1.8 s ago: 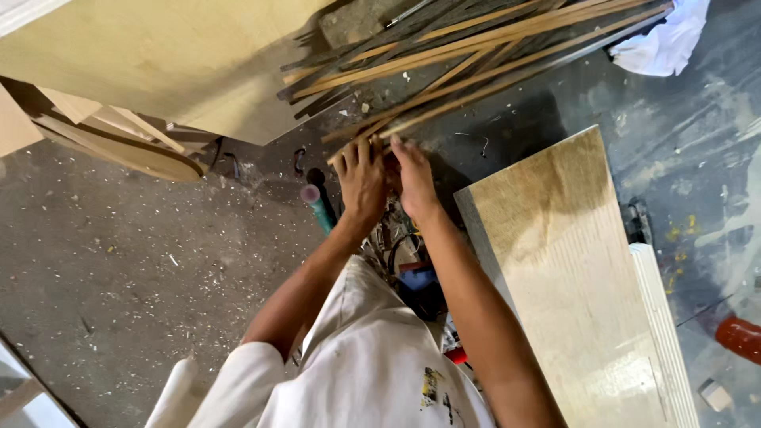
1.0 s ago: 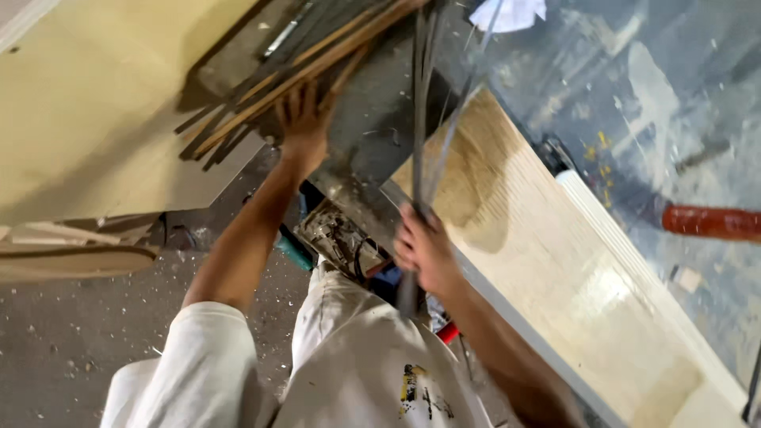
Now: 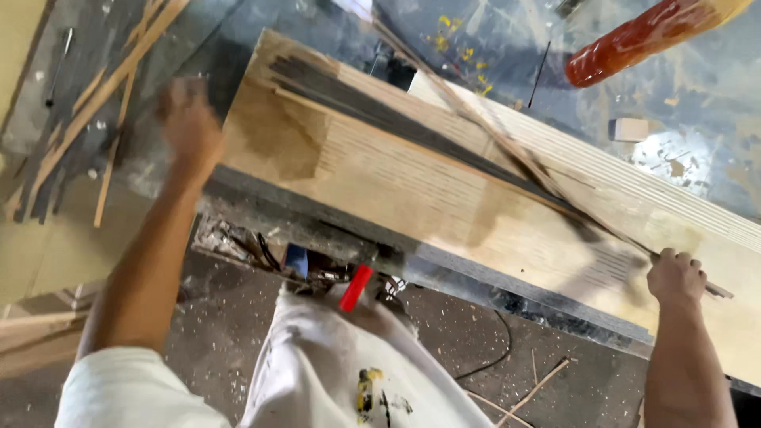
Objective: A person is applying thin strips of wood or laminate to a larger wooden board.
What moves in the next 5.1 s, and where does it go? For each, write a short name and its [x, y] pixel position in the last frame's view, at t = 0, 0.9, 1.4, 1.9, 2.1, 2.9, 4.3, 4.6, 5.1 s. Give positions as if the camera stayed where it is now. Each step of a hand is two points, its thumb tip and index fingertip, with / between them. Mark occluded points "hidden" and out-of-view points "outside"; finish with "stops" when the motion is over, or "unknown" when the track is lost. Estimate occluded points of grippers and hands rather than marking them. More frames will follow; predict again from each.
grey veneer strip with tan back: [464, 160] [461, 167] [460, 177] [436, 220] [423, 227] [422, 223] [435, 238] [440, 246] [440, 248]
left hand: [213, 116]/[199, 79] [320, 109]/[320, 110] [311, 117]/[310, 117] [259, 159]/[266, 160] [216, 151]/[223, 133] [214, 147]/[219, 150] [218, 151]/[219, 156] [212, 148]/[212, 148] [206, 148]/[209, 148]
right hand: [658, 262]/[667, 259] [495, 189]/[496, 186] [483, 197]/[491, 191] [349, 195]/[349, 186] [311, 182]/[308, 173] [309, 189]/[309, 183] [506, 263]/[505, 257] [561, 293]/[560, 292] [552, 287]/[555, 290]

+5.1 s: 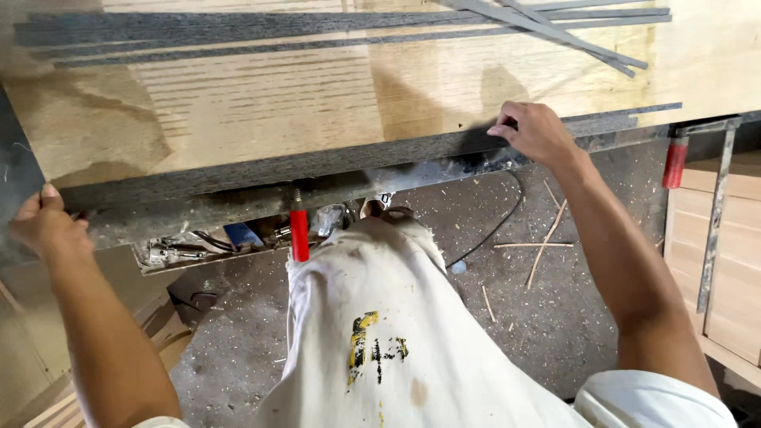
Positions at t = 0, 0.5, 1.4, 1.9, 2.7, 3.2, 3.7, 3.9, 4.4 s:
grey veneer strip with tan back: [380, 145] [397, 144] [368, 154] [332, 151] [332, 151] [332, 151] [332, 151] hidden hidden
thin dark grey veneer strip: hidden hidden outside outside [268, 101] [213, 162] [206, 197] [211, 198] [217, 191]
left hand: [50, 187]/[55, 186] [386, 165]/[377, 144] [417, 159]/[422, 141] [413, 164]/[424, 142] [202, 126]/[218, 106] [249, 152]/[263, 149] [89, 218]/[93, 213] [44, 202]/[34, 190] [56, 183]/[62, 181]
right hand: [493, 131]/[499, 131] [485, 136]/[497, 130] [618, 109]/[623, 108] [515, 37]/[511, 25] [421, 140]/[419, 137] [216, 173]/[221, 142] [150, 182]/[170, 190] [130, 189]/[171, 198] [134, 188]/[164, 194]

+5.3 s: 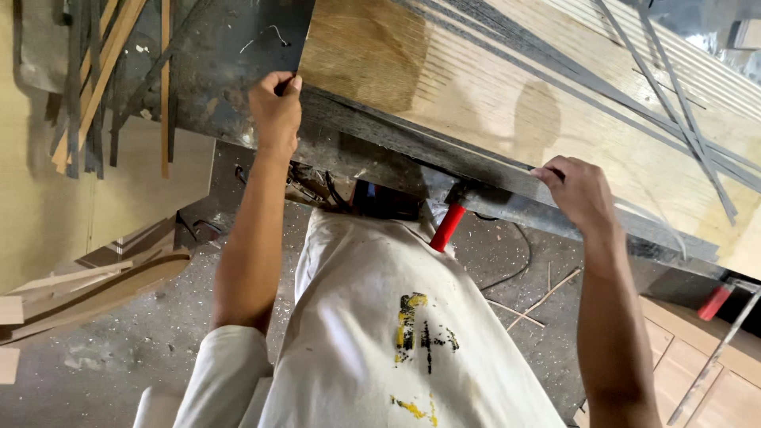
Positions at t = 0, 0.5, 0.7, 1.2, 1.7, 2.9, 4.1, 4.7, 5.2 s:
thin dark grey veneer strip: [493, 157] [502, 162] [513, 164] [517, 163] [520, 166] [505, 173] [510, 173] [509, 169] [507, 163]
left hand: [297, 78]/[298, 76] [294, 73]/[295, 72] [294, 75]/[296, 73] [296, 75]/[295, 74] [296, 73]/[294, 73] [479, 172]/[477, 148] [588, 217]/[604, 196] [583, 214]/[604, 195] [593, 217]/[606, 196]
right hand: [533, 169]/[540, 176] [565, 185]/[571, 193] [581, 187]/[587, 191] [542, 174]/[543, 179] [534, 173]/[543, 175] [595, 196]/[595, 195] [701, 232]/[702, 226] [716, 243]/[721, 240] [719, 235]/[720, 233]

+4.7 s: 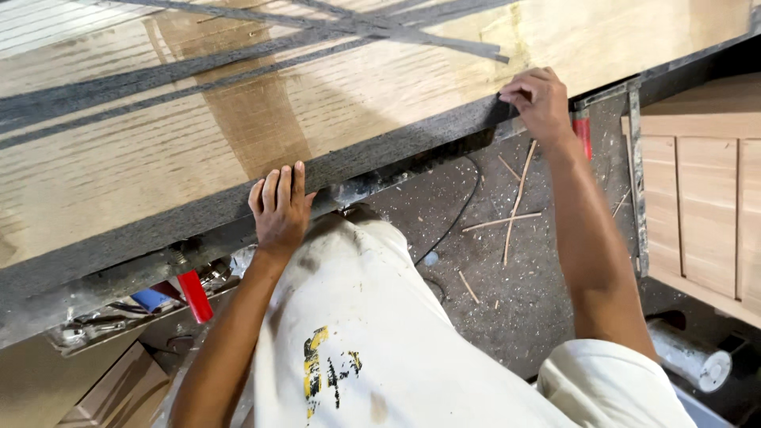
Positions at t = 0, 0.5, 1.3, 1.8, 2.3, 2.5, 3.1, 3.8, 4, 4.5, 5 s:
thin dark grey veneer strip: [274, 20] [274, 20] [138, 36] outside outside outside outside [16, 241] [3, 238] [43, 282] [122, 239]
left hand: [315, 188]/[299, 166] [311, 192]/[298, 168] [148, 238]/[142, 219] outside/[39, 167] outside/[6, 241] [20, 243]/[45, 233] outside outside outside outside outside
right hand: [506, 96]/[505, 90] [492, 90]/[495, 86] [245, 22]/outside [190, 147]/[192, 144] [206, 227]/[215, 200] [77, 252]/[92, 246] outside/[2, 269] outside/[6, 267] [7, 274]/[13, 263] [157, 239]/[179, 238] [204, 204]/[226, 203]

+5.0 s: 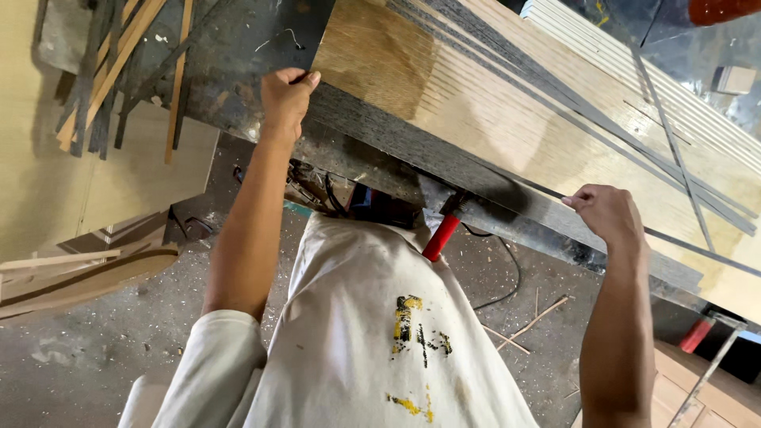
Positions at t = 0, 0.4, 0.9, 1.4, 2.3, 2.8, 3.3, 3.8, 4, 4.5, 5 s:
thin dark grey veneer strip: [523, 181] [528, 184] [516, 190] [494, 189] [483, 181] [474, 172] [473, 168] [473, 168] [473, 168] [473, 168] hidden
thin dark grey veneer strip: [652, 89] [652, 89] [652, 89] [652, 89] [652, 89] [652, 89] [677, 125] [627, 129] [605, 155] [523, 163] [456, 152]
left hand: [320, 75]/[312, 72] [368, 107]/[378, 93] [408, 146]/[406, 125] [428, 146]/[424, 130] [579, 234]/[589, 207] [581, 233]/[590, 205] [579, 231]/[595, 201] [612, 187]/[612, 174] [605, 139]/[619, 128] [534, 135]/[557, 124] [407, 110]/[416, 128]
right hand: [564, 199]/[570, 208] [557, 199]/[565, 208] [595, 217]/[591, 216] [621, 232]/[623, 232] [675, 253]/[670, 248] [690, 262]/[689, 257] [682, 172]/[689, 173] [639, 211]/[641, 212] [636, 263]/[636, 256] [553, 186]/[549, 177] [449, 144]/[446, 151]

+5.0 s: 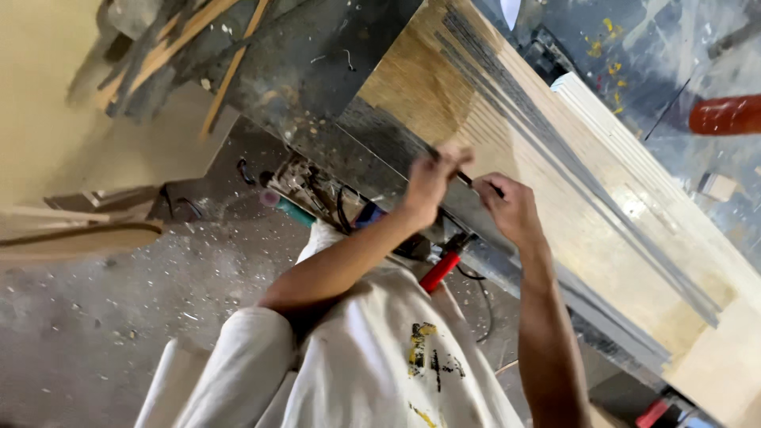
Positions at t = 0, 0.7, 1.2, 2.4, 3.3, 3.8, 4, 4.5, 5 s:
thin dark grey veneer strip: [487, 196] [502, 216] [504, 212] [524, 225] [538, 236] [544, 236] [539, 238] [558, 249] [557, 252]
left hand: [450, 149]/[454, 166] [360, 92]/[360, 85] [362, 89]/[359, 85] [368, 96]/[366, 78] [433, 178]/[432, 145] [437, 177]/[435, 147] [486, 225]/[497, 198] [525, 258]/[528, 223] [527, 253]/[536, 227]
right hand: [476, 187]/[471, 192] [448, 167]/[448, 171] [449, 163]/[448, 171] [464, 179]/[473, 189] [525, 235]/[531, 240] [525, 233]/[540, 235] [525, 231]/[543, 231] [576, 273]/[577, 274] [570, 272]/[579, 273]

